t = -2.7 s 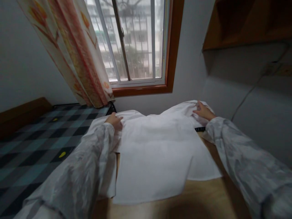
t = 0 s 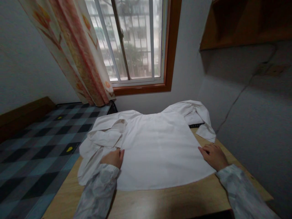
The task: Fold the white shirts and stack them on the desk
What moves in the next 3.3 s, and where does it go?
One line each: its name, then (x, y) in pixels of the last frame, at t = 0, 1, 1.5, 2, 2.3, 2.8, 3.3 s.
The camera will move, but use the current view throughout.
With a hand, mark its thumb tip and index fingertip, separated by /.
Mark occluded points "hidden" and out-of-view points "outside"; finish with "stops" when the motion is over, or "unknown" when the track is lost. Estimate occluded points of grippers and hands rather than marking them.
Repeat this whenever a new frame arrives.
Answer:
left hand: (123, 150)/(121, 157) (155, 156)/(154, 141) (143, 156)/(142, 142) (143, 156)/(142, 142) (142, 156)/(142, 143) (148, 128)/(146, 133) unknown
right hand: (199, 148)/(202, 155) (165, 149)/(163, 137) (183, 146)/(180, 136) (205, 109)/(208, 110) (170, 122)/(168, 120) (164, 133)/(166, 128) (167, 132)/(168, 129)

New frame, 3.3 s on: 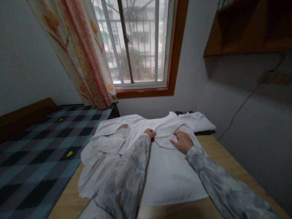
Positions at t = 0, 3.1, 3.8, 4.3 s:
white long-sleeved shirt: (163, 157) (160, 156) (161, 156) (155, 159)
right hand: (172, 139)/(174, 135) (184, 126)/(184, 123) (183, 126)/(185, 122) (149, 129)/(150, 122)

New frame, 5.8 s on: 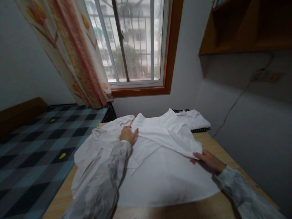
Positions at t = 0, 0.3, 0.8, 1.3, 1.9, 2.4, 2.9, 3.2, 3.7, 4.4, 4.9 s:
white long-sleeved shirt: (163, 155) (163, 155) (163, 156) (159, 158) (159, 162) (158, 163) (159, 163) (159, 163) (158, 163) (156, 160) (154, 154)
left hand: (138, 130)/(133, 129) (134, 130)/(131, 131) (133, 130)/(131, 131) (125, 132)/(125, 136) (131, 135)/(127, 136) (131, 140)/(126, 140) (130, 137)/(126, 137) (132, 128)/(129, 130) (132, 127)/(128, 128) (136, 122)/(133, 119) (144, 121)/(142, 120)
right hand: (193, 153)/(195, 162) (191, 144)/(193, 147) (194, 150)/(196, 145) (183, 139)/(182, 135) (182, 132)/(185, 137) (184, 140)/(188, 145) (182, 140)/(186, 142) (177, 132)/(181, 137) (174, 126)/(178, 129) (168, 119)/(170, 118) (157, 121)/(158, 120)

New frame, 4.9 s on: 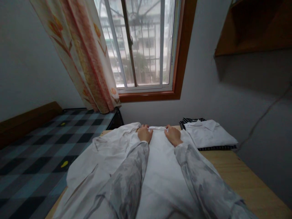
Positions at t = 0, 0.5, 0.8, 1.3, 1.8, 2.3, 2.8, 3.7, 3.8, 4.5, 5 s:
white long-sleeved shirt: (162, 172) (163, 171) (163, 172) (163, 172) (164, 180) (166, 186) (164, 182) (164, 182) (164, 183) (165, 182) (161, 182)
left hand: (151, 129)/(149, 128) (149, 129)/(149, 129) (151, 129)/(150, 131) (147, 128)/(148, 127) (135, 137)/(130, 138) (131, 134)/(132, 137) (135, 129)/(133, 127) (140, 145)/(133, 137) (137, 145)/(130, 137) (131, 140)/(130, 141) (132, 154)/(124, 156)
right hand: (166, 130)/(167, 129) (167, 130)/(167, 129) (166, 128)/(167, 130) (169, 127)/(167, 127) (189, 127)/(188, 127) (187, 130)/(186, 129) (182, 127)/(182, 122) (170, 136)/(175, 128) (170, 139)/(173, 130) (162, 154)/(162, 142) (163, 156)/(160, 144)

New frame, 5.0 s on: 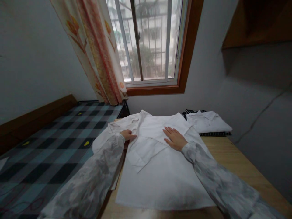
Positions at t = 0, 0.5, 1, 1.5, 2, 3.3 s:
white long-sleeved shirt: (163, 157) (172, 159) (173, 158) (167, 156) (166, 153) (172, 158)
left hand: (140, 136)/(133, 138) (160, 129)/(156, 133) (166, 138)/(164, 140) (159, 150)/(157, 134) (159, 150)/(158, 135) (153, 140)/(153, 133)
right hand: (165, 139)/(163, 130) (166, 139)/(163, 132) (168, 131)/(166, 130) (155, 121)/(159, 124) unknown

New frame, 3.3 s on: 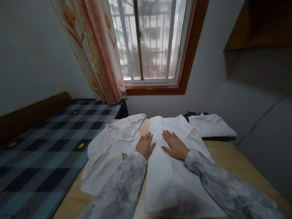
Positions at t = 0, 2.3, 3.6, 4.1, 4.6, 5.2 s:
white long-sleeved shirt: (174, 163) (197, 163) (200, 160) (189, 160) (182, 156) (169, 150)
left hand: (154, 143)/(154, 135) (174, 158)/(169, 162) (147, 131)/(142, 129) (147, 134)/(141, 137) (133, 134)/(130, 132) (142, 142)/(141, 135)
right hand: (162, 146)/(161, 134) (226, 159)/(228, 151) unknown

